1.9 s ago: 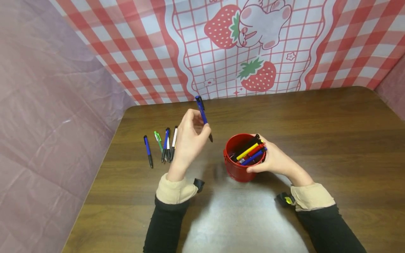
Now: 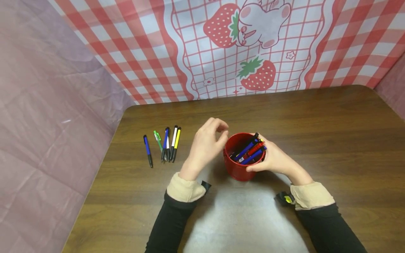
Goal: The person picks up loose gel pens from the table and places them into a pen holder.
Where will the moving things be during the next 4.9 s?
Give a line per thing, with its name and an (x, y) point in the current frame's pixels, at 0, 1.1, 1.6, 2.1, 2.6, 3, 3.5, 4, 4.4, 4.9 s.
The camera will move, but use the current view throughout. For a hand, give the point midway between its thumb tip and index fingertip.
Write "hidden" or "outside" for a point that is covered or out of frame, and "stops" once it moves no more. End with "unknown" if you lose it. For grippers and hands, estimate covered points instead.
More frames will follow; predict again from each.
blue gel pen: (165, 145) (165, 145) (165, 145) (169, 135) (168, 131) (173, 121) (179, 116) (191, 115) (210, 123) (234, 133)
left hand: (230, 130) (172, 129) (168, 137) (169, 141) (169, 134) (176, 124) (183, 119) (196, 118) (217, 123) (239, 136)

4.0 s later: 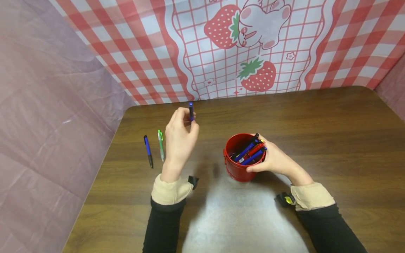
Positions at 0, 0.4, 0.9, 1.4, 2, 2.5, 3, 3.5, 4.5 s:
blue gel pen: (192, 115) (211, 123) (234, 133) (237, 137) (247, 144) stops
blue gel pen: (149, 151) (149, 151) (149, 151) (149, 151) (149, 151) (149, 151) (148, 148) (148, 145) (145, 141)
left hand: (197, 119) (218, 123) (240, 136) (242, 139) (231, 129) (192, 118) (152, 133) (150, 147) (148, 145)

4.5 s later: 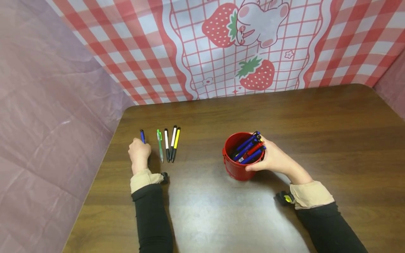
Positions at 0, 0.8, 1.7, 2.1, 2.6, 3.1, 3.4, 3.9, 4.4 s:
blue gel pen: (144, 141) (149, 123) (183, 124) (210, 127) (236, 137) (255, 153) stops
left hand: (147, 144) (154, 126) (190, 121) (216, 126) (242, 139) (254, 156) (253, 154) (216, 127) (165, 127)

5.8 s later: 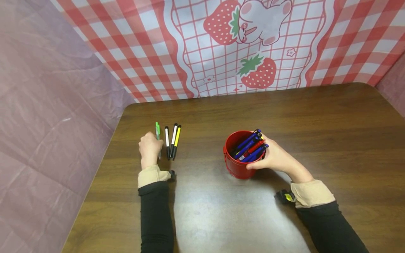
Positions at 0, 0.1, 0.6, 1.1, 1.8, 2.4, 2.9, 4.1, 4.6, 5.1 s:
green gel pen: (158, 137) (158, 134) (160, 119) (169, 109) (193, 111) (231, 129) (254, 157) stops
white and black gel pen: (168, 143) (168, 143) (168, 143) (168, 143) (168, 143) (168, 143) (168, 143) (168, 143) (168, 137) (163, 132)
left hand: (163, 142) (163, 139) (165, 124) (174, 116) (200, 117) (234, 134) (243, 145) (171, 137) (169, 142) (166, 135)

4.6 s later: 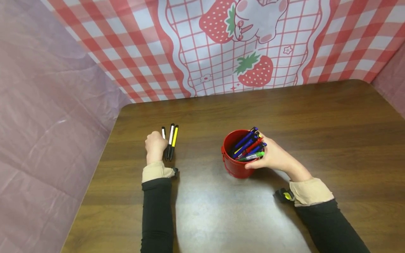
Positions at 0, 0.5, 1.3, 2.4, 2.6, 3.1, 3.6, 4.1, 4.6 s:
white and black gel pen: (165, 138) (159, 133) (162, 118) (217, 123) (228, 130) (243, 160) stops
left hand: (167, 142) (163, 136) (168, 120) (223, 123) (233, 129) (240, 138) (196, 122) (178, 138) (180, 145)

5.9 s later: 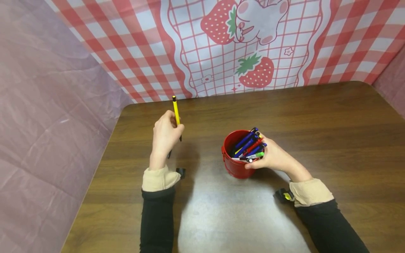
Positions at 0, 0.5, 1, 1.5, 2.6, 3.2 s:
yellow and black gel pen: (177, 118) (192, 118) (225, 131) (238, 152) stops
white and black gel pen: (170, 154) (170, 154) (170, 154) (170, 154) (173, 136) (173, 122)
left hand: (184, 122) (203, 122) (234, 130) (236, 134) (176, 138) (176, 127)

